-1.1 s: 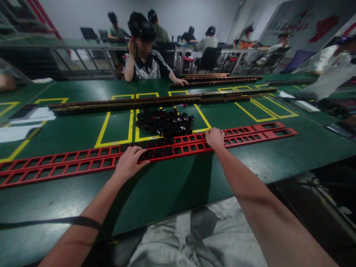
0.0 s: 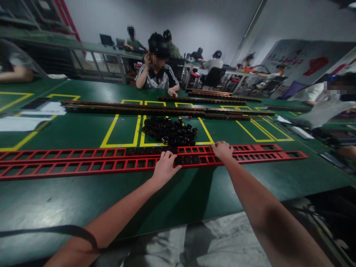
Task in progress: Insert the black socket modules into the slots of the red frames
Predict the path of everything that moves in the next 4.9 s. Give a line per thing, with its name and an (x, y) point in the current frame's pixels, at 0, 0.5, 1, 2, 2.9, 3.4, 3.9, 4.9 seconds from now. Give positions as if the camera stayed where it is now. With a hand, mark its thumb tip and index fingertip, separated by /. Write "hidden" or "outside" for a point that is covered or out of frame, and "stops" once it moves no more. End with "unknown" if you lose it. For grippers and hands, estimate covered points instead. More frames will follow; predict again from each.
black socket module: (165, 161) (175, 160) stops
black socket module: hidden hidden (166, 139) (156, 155) (157, 151) (157, 157) (161, 156) (164, 161)
left hand: (180, 166)/(177, 157) (176, 157)/(176, 156) (167, 143)/(170, 140) (149, 159)/(158, 154) (157, 154)/(159, 145) (159, 156)/(160, 153) (161, 160)/(166, 150) (165, 164)/(169, 155)
right hand: (213, 144)/(215, 145) (215, 143)/(214, 146) (215, 144)/(214, 147) (216, 144)/(214, 148) (216, 145)/(215, 148) (216, 144)/(215, 148) (204, 147)/(201, 148) unknown

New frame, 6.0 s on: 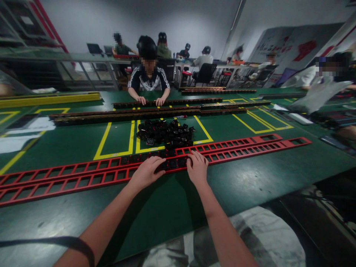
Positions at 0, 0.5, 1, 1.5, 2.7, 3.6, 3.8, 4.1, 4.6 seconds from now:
right hand: (190, 159)/(186, 156) (190, 159)/(187, 156) (190, 158)/(187, 156) (190, 158)/(187, 156) (190, 158)/(187, 156) (175, 170)/(167, 166) (176, 170)/(167, 166) (175, 172)/(166, 166) (175, 170)/(170, 162)

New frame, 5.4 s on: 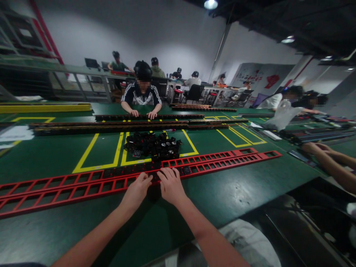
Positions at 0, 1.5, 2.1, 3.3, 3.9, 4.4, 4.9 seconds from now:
black socket module: hidden (141, 153) (144, 166) (147, 174) (151, 174) stops
left hand: (149, 181)/(153, 178) (140, 158)/(143, 150) (144, 169)/(147, 159) (150, 178)/(151, 166) (152, 179)/(153, 167) stops

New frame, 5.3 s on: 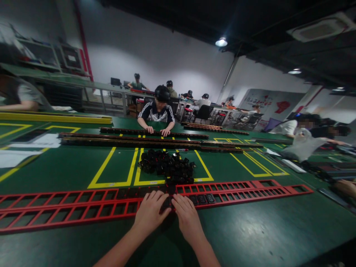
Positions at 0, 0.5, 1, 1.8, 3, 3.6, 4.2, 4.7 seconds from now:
left hand: (167, 207)/(169, 196) (165, 203)/(168, 197) (166, 205)/(168, 196) (164, 206)/(167, 196) (164, 205)/(166, 196) (164, 205)/(166, 196) (161, 208)/(165, 187) (160, 208)/(166, 189)
right hand: (180, 209)/(170, 200) (180, 208)/(171, 199) (180, 209)/(170, 199) (175, 211)/(168, 197) (172, 214)/(165, 201) (171, 217)/(164, 200) (165, 220)/(160, 202) (167, 217)/(164, 200)

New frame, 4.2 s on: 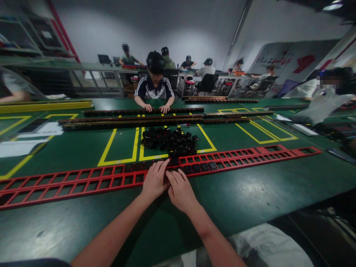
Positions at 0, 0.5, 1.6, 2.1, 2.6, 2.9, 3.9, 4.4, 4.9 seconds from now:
black socket module: hidden hidden hidden (147, 141) (148, 169) (153, 167) (152, 167) (152, 169) (154, 168)
left hand: (167, 177)/(169, 160) (166, 177)/(170, 161) (160, 165)/(166, 162) (151, 149)/(153, 145) (154, 170)/(152, 163) (152, 169)/(156, 160) (150, 168)/(154, 165) (153, 169)/(155, 164) (149, 169)/(156, 165)

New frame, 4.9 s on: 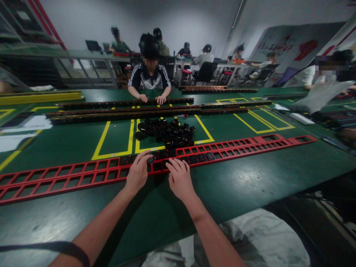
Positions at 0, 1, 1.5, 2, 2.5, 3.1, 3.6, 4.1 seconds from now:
black socket module: (151, 159) (150, 166) (153, 167) (154, 168) (155, 167) (158, 169) (160, 166) (159, 166)
left hand: (145, 161)/(153, 156) (153, 165)/(155, 157) (156, 168)/(158, 159) (157, 169)/(159, 163) (157, 169)/(160, 163) (159, 170)/(162, 164) (158, 169)/(162, 164) (156, 166)/(160, 162)

